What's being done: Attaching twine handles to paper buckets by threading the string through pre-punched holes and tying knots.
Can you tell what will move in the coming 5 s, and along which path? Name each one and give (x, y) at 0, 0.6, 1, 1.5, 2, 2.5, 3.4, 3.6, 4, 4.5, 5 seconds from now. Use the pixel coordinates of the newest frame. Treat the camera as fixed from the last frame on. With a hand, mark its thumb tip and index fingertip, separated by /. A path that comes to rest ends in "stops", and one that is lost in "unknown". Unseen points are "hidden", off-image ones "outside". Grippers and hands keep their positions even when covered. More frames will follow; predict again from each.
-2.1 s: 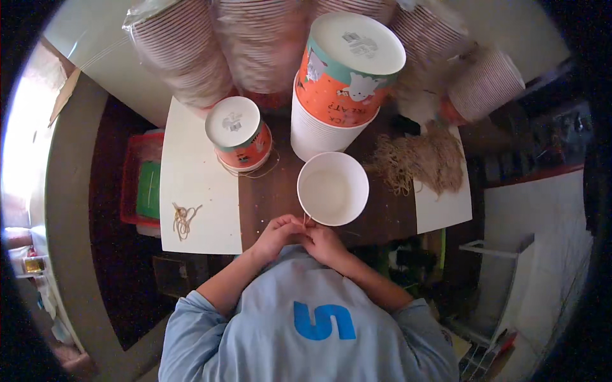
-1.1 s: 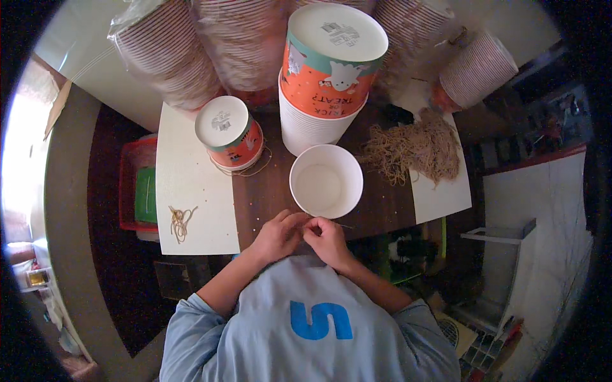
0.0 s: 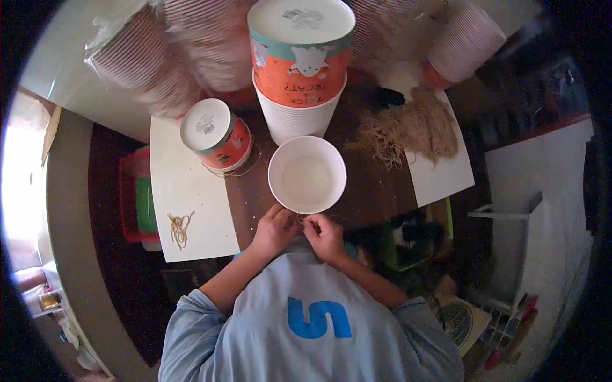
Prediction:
orange Halloween paper bucket: (307, 175) (307, 175) (307, 175) (307, 175) (307, 175) (307, 175) (307, 175) (307, 175) (284, 192) (305, 185) (313, 177)
piece of twine: (299, 218) (299, 220) (298, 221) (298, 223) (296, 223) (296, 224) (287, 230) (289, 231) (293, 236) (269, 227) (325, 214)
left hand: (295, 222)/(295, 216) (295, 225)/(297, 227) (295, 230)/(297, 230) (294, 230)/(295, 229) (293, 234)/(292, 225) (288, 231)/(289, 226) (282, 241)/(285, 244) (284, 244)/(287, 245) (288, 255)/(293, 259) (208, 244)/(211, 248) (283, 222)/(287, 226)
right hand: (304, 225)/(308, 219) (302, 224)/(301, 217) (301, 225)/(295, 223) (301, 223)/(293, 224) (301, 224)/(293, 222) (302, 222)/(295, 220) (308, 230)/(313, 220) (294, 237)/(292, 228) (298, 223)/(299, 220) (338, 207)/(338, 203) (272, 241)/(268, 207)

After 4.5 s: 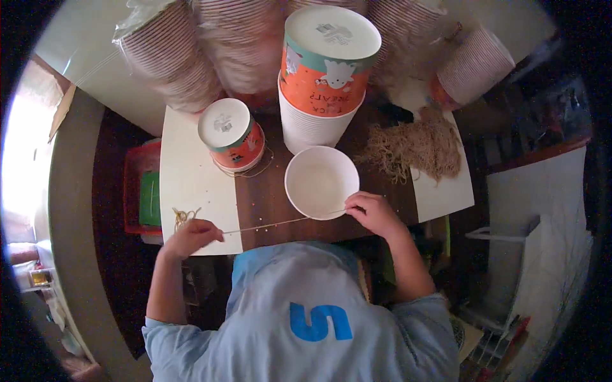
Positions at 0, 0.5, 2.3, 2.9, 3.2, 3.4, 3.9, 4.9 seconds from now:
orange Halloween paper bucket: (321, 182) (329, 175) (329, 175) (329, 179) (325, 195) (320, 203) (320, 210) (333, 212)
piece of twine: (282, 223) (340, 207) (311, 207) (357, 188) (351, 205) (346, 216) (347, 221) (334, 198)
left hand: (220, 234)/(221, 239) (300, 213)/(303, 217) (306, 213)/(310, 218) (305, 169)/(302, 157) (297, 179)/(307, 168) (295, 186)/(308, 175) (298, 187)/(299, 185) (303, 208)/(300, 195)
right hand: (349, 209)/(349, 205) (288, 229)/(287, 198) (318, 212)/(319, 208) (354, 165)/(357, 163) (348, 172)/(350, 171) (347, 178)/(348, 178) (344, 181)/(347, 182) (328, 189)/(330, 186)

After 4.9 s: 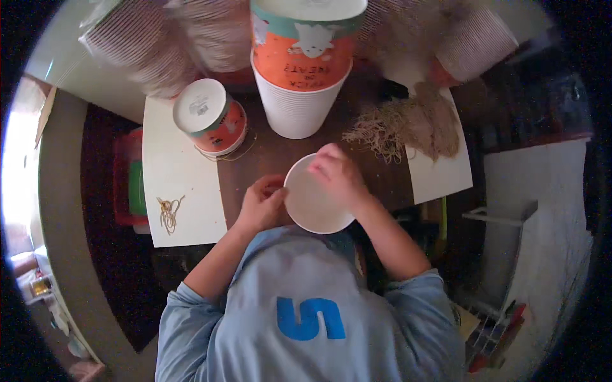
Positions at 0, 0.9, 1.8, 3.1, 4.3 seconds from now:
orange Halloween paper bucket: (319, 196) (323, 194) (319, 176) (312, 177) (301, 155)
piece of twine: (320, 181) (349, 202) (283, 206) (280, 195) (289, 197)
left hand: (287, 192)/(284, 178) (277, 186)/(282, 182) (268, 206)/(272, 204) (271, 197)/(276, 200) (279, 197)/(279, 195)
right hand: (313, 171)/(315, 168) (293, 182)/(296, 182) (291, 228)/(297, 222) (292, 199)/(294, 192) (296, 204)/(299, 202)

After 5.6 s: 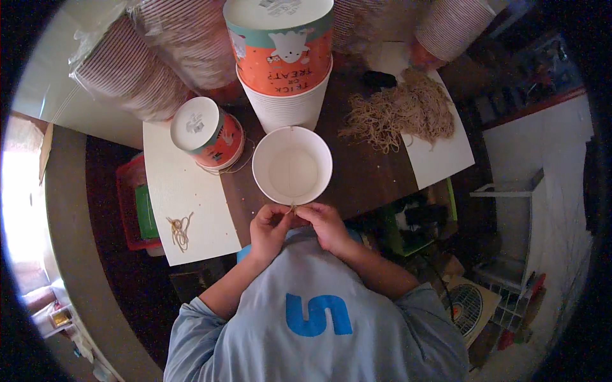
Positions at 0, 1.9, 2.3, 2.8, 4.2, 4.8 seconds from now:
orange Halloween paper bucket: (292, 165) (292, 165) (280, 169) (278, 169) (234, 189) (211, 137)
piece of twine: (293, 208) (288, 210) (278, 205) (274, 206) hidden hidden
left hand: (289, 213)/(288, 211) (284, 218)/(285, 216) (277, 213)/(279, 212) (274, 218)/(279, 219) (202, 214)/(212, 191) (220, 164)/(190, 146)
right hand: (300, 208)/(294, 209) (294, 208)/(286, 209) (297, 207)/(299, 201) (299, 216)/(299, 207) (293, 192)/(272, 161) (236, 152)/(239, 125)

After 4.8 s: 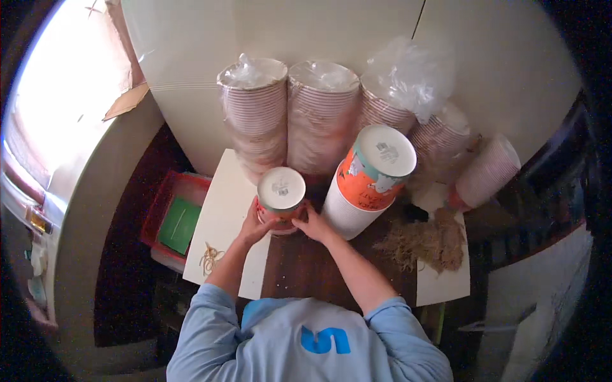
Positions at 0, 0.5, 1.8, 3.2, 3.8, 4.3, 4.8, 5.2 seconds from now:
orange Halloween paper bucket: (377, 167) (375, 166) (478, 194) (342, 271) (342, 271) (344, 274) (340, 265) (340, 265)
piece of twine: hidden hidden hidden (375, 256) (358, 256) (346, 278) (339, 277) (357, 281)
left hand: (280, 221)/(260, 195) (323, 234)/(308, 205) (342, 214)/(332, 187) (349, 272)/(349, 265) (341, 246)/(341, 250) (337, 276)/(337, 278) (315, 260)/(317, 266) (302, 254)/(303, 261)
right hand: (295, 219)/(305, 200) (378, 188)/(392, 172) (511, 224)/(506, 213) (374, 271)/(377, 266) (400, 263)/(401, 259) (357, 288)/(358, 261) (358, 278)/(354, 276) (398, 303)/(400, 300)

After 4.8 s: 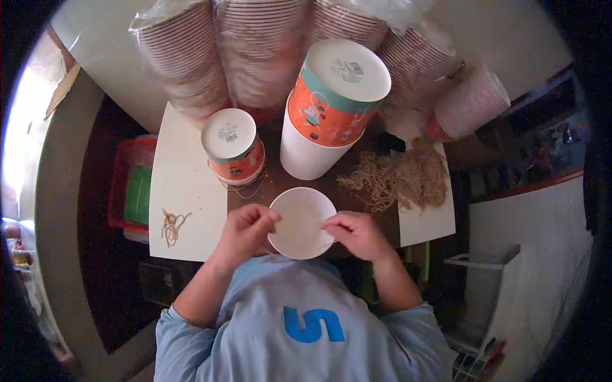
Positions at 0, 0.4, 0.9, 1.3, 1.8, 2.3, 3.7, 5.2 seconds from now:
orange Halloween paper bucket: (302, 223) (302, 223) (302, 223) (302, 223) (302, 223) (302, 223) (309, 221) (319, 203)
piece of twine: (306, 230) (330, 231) (293, 230) (299, 234) (300, 236) (298, 206) (329, 210) (274, 213)
left hand: (273, 214)/(277, 219) (257, 207)/(260, 215) (286, 227)/(290, 233) (285, 223)/(294, 235) (294, 240)/(294, 240) (279, 197)/(279, 180) (279, 207)/(280, 194) (261, 220)/(263, 223)
right hand: (329, 229)/(324, 227) (381, 250)/(382, 246) (289, 249)/(286, 223) (307, 234)/(307, 229) (307, 238)/(305, 235) (295, 205)/(297, 204) (290, 196)/(292, 199) (313, 242)/(319, 227)

